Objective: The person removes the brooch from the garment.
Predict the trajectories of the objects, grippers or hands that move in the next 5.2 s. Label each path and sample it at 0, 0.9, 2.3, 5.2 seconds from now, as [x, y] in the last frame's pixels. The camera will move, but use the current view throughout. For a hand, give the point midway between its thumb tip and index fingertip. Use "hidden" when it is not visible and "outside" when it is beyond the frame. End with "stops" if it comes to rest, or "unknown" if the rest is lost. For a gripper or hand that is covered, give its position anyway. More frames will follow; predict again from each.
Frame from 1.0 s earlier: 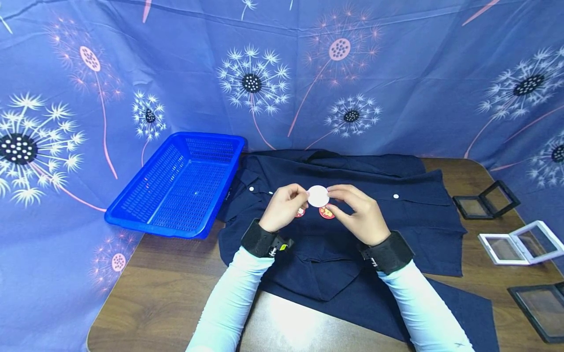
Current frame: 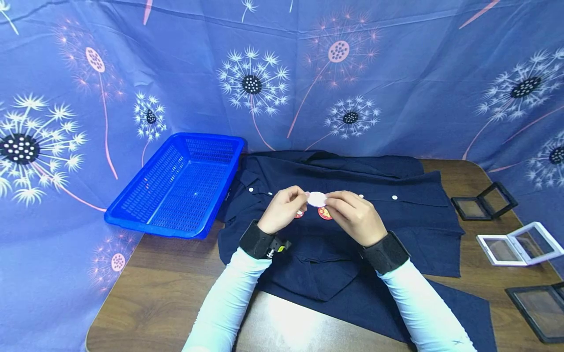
purple round brooch with white back: [316, 198] [352, 188] [446, 191] hidden
left hand: [313, 200] [295, 190] [286, 219] unknown
right hand: [332, 206] [370, 191] [464, 197] unknown

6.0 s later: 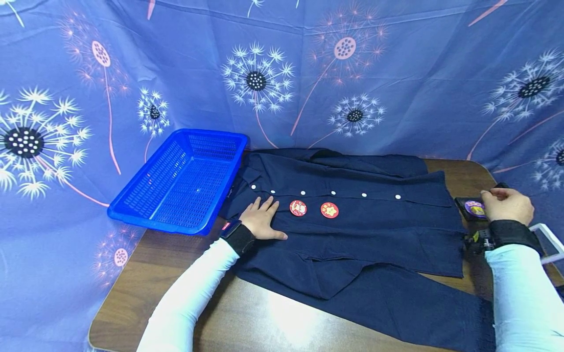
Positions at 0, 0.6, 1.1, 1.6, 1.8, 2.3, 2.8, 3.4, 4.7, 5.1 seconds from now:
small black hinged display case: [481, 206] [487, 205] [487, 205] [483, 205] [480, 206] [471, 205] [465, 203] [463, 202] [476, 210] [476, 210]
right hand: [502, 193] [526, 187] [523, 199] [519, 194] [509, 195] [490, 199] [480, 203] [479, 207] [473, 190] [453, 176]

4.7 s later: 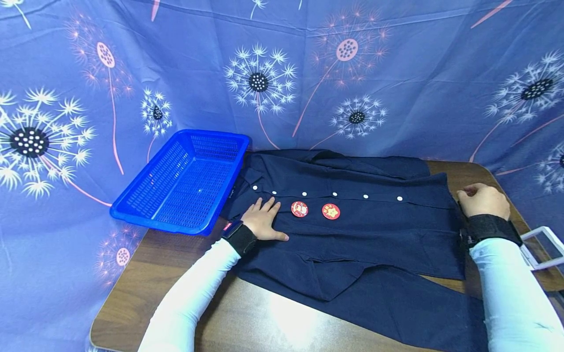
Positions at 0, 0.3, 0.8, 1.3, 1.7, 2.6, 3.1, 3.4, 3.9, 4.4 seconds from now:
right hand: [475, 192] [455, 177] [414, 169] [371, 175] [343, 184] [314, 201] [312, 206] stops

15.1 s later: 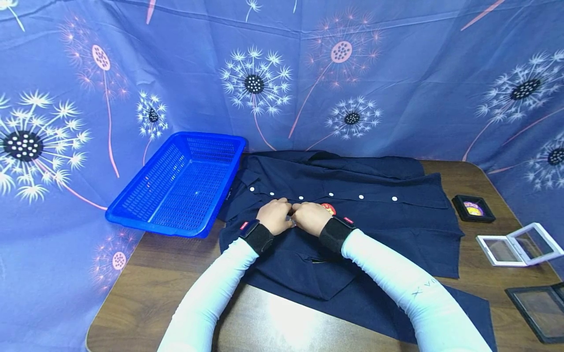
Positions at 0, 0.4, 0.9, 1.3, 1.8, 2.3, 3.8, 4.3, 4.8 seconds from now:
left hand: [297, 221] [297, 221] [296, 222] [296, 223] [298, 220] [298, 219] [294, 211] stops
right hand: [301, 225] [300, 225] [301, 224] [300, 223] [303, 225] [303, 225] [306, 214] stops

